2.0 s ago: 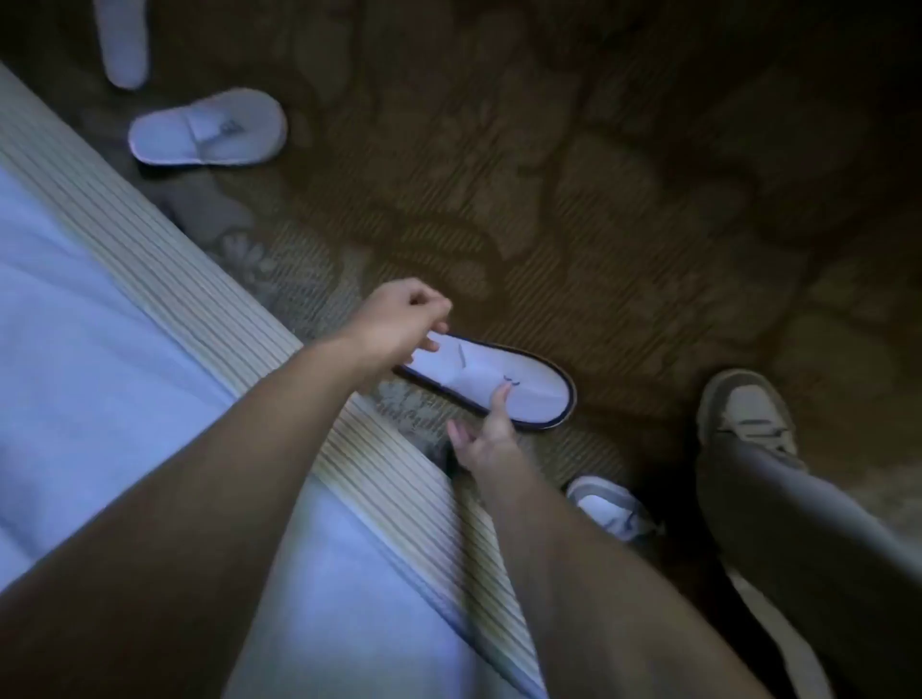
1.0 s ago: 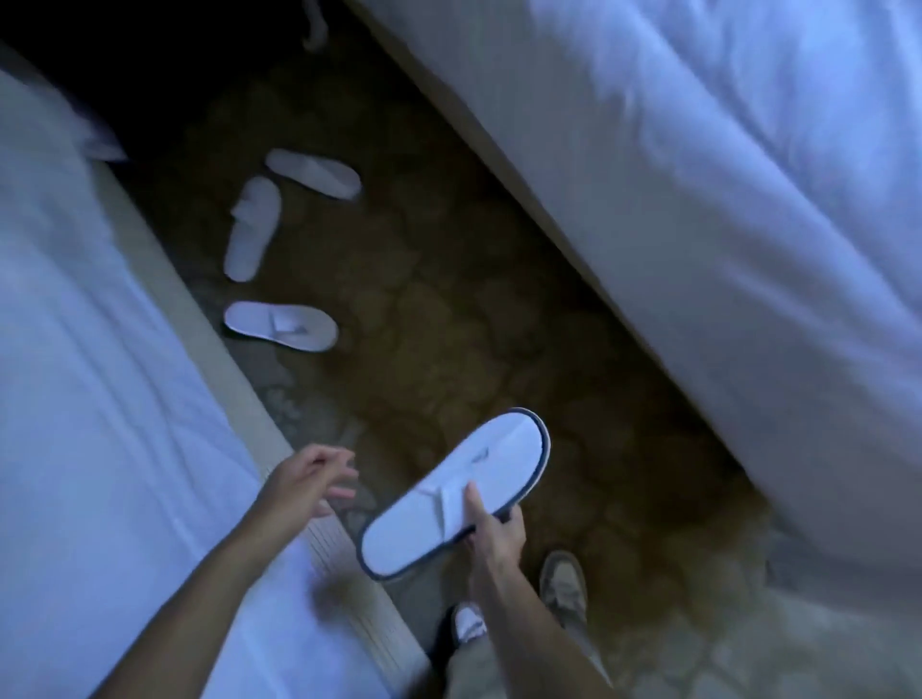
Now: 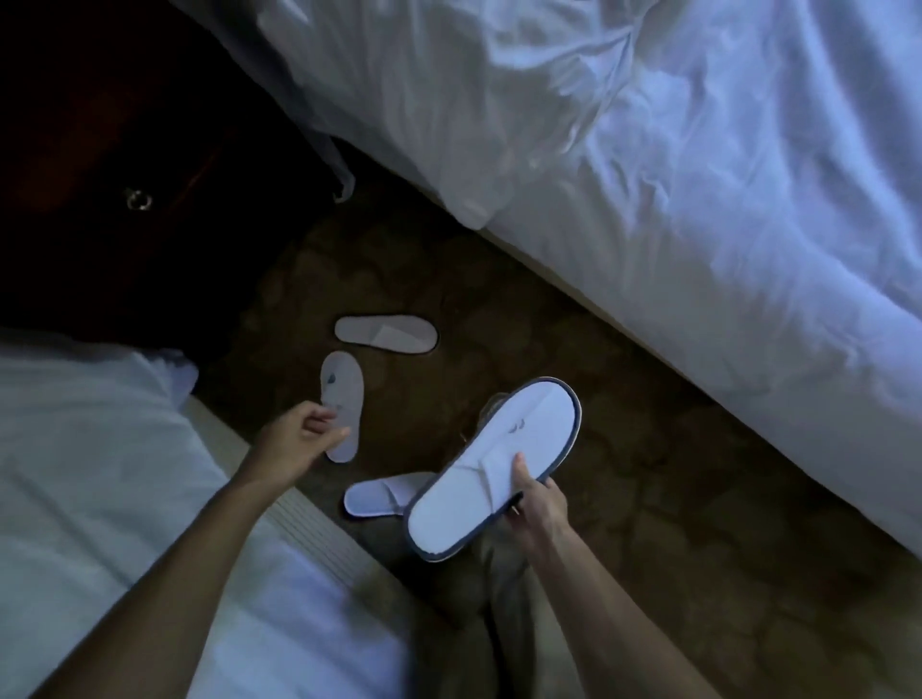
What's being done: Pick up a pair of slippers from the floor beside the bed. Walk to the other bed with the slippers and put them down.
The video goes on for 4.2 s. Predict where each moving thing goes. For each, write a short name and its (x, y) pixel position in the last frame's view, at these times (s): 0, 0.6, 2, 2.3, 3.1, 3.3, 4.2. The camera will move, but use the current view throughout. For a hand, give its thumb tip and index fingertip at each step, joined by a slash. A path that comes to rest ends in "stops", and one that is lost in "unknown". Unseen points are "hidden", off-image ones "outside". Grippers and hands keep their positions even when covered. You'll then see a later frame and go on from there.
white slipper with dark trim: (493, 468) (482, 404) (547, 468) outside outside outside outside
white slipper with dark trim: (386, 333) (386, 333) (459, 331) (611, 480) outside outside outside
left hand: (351, 431)/(339, 418) (382, 330)/(380, 302) (469, 325)/(475, 300) (629, 482)/(627, 440) outside outside unknown
right hand: (511, 457)/(513, 467) (494, 408)/(492, 414) (568, 471)/(560, 477) outside outside outside unknown

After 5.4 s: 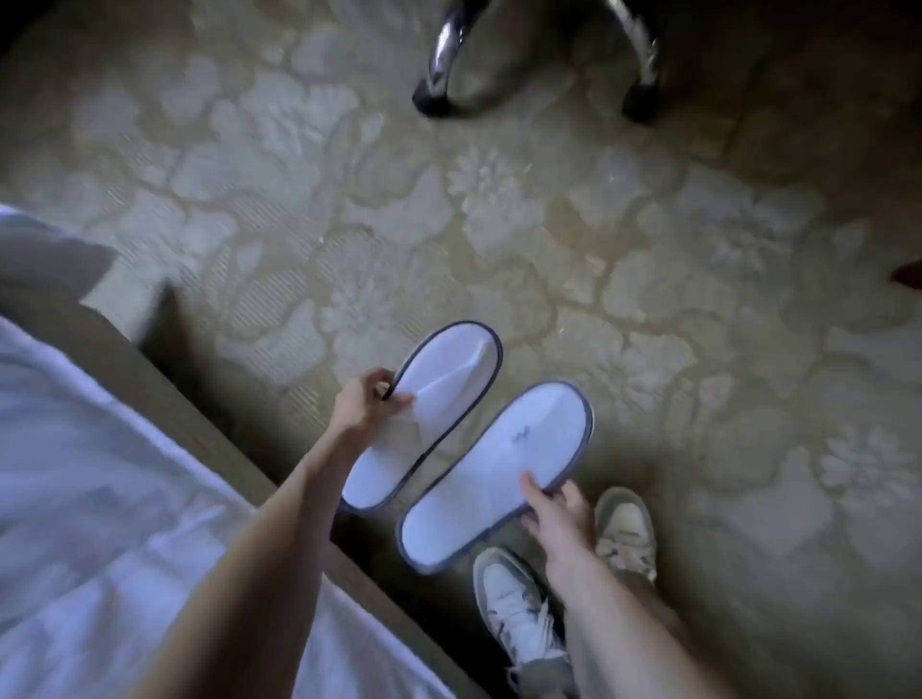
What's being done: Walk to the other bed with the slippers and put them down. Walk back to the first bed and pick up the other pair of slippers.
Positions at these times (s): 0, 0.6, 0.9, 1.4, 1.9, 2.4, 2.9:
white slipper with dark trim: (496, 474) (476, 434) (480, 436) (478, 446) stops
white slipper with dark trim: (422, 414) (434, 395) (440, 395) (429, 408) stops
right hand: (520, 480)/(529, 476) (489, 439)/(499, 447) (504, 439)/(546, 464) unknown

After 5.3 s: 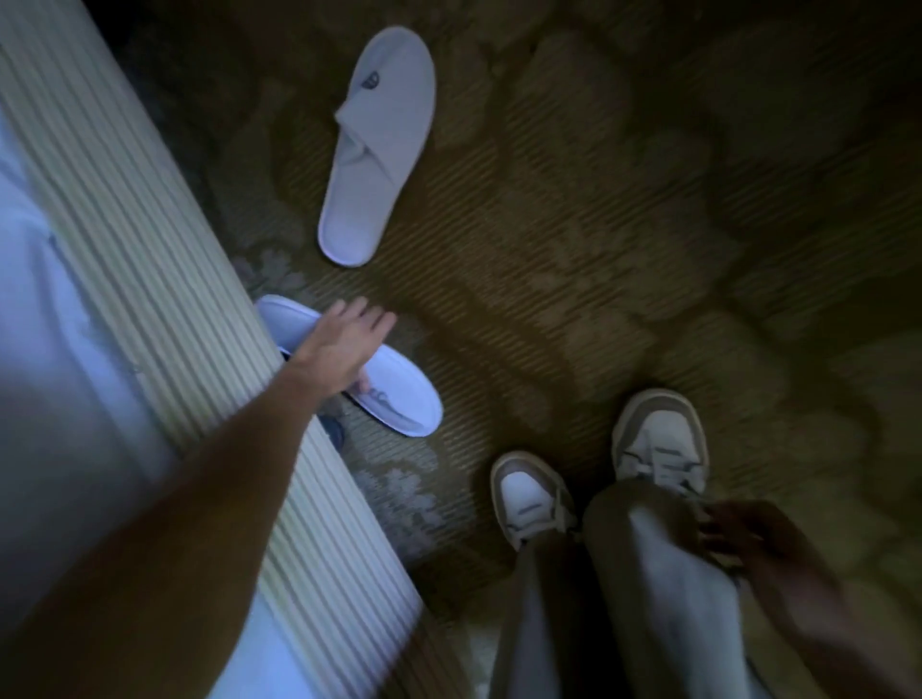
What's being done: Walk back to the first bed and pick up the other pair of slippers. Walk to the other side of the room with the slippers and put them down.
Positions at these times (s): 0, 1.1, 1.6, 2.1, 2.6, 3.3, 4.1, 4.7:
all-white slipper with logo: (353, 366) outside (120, 14) (244, 60) outside hidden hidden hidden
all-white slipper with logo: (376, 146) (376, 146) (376, 146) (376, 146) outside hidden hidden hidden

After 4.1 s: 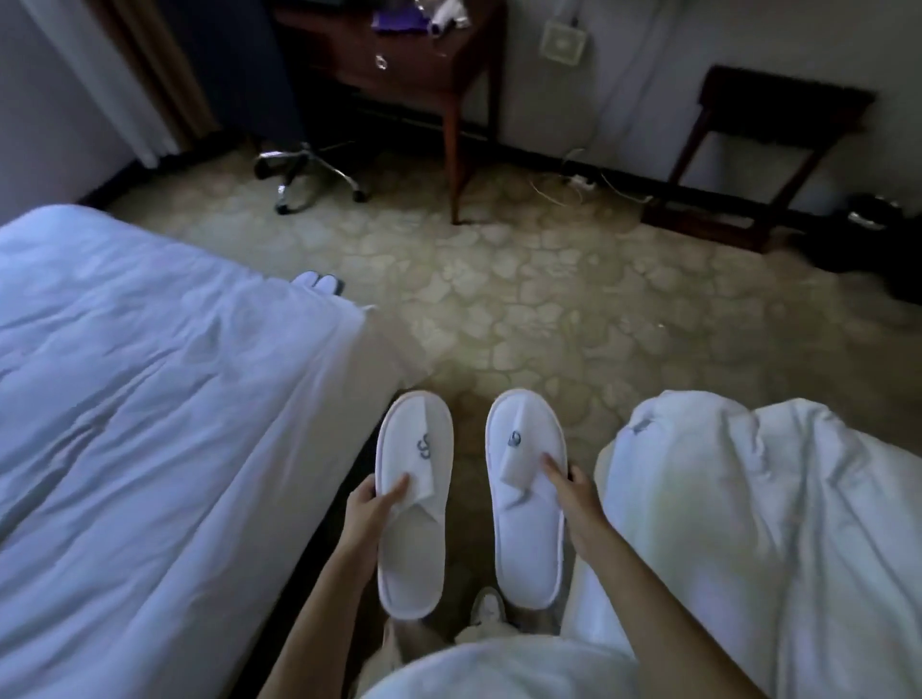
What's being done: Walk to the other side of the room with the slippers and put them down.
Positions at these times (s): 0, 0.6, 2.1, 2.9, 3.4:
all-white slipper with logo: (413, 503) (531, 289) (868, 317) (778, 445) (763, 459)
all-white slipper with logo: (526, 497) (608, 328) outside (810, 466) (801, 466)
left hand: (413, 472)/(409, 474) (534, 279)/(529, 279) (873, 307)/(854, 312) (777, 438)/(762, 438) (766, 452)/(742, 451)
right hand: (540, 451)/(542, 461) (630, 296)/(629, 316) outside (823, 454)/(828, 461) (812, 456)/(819, 462)

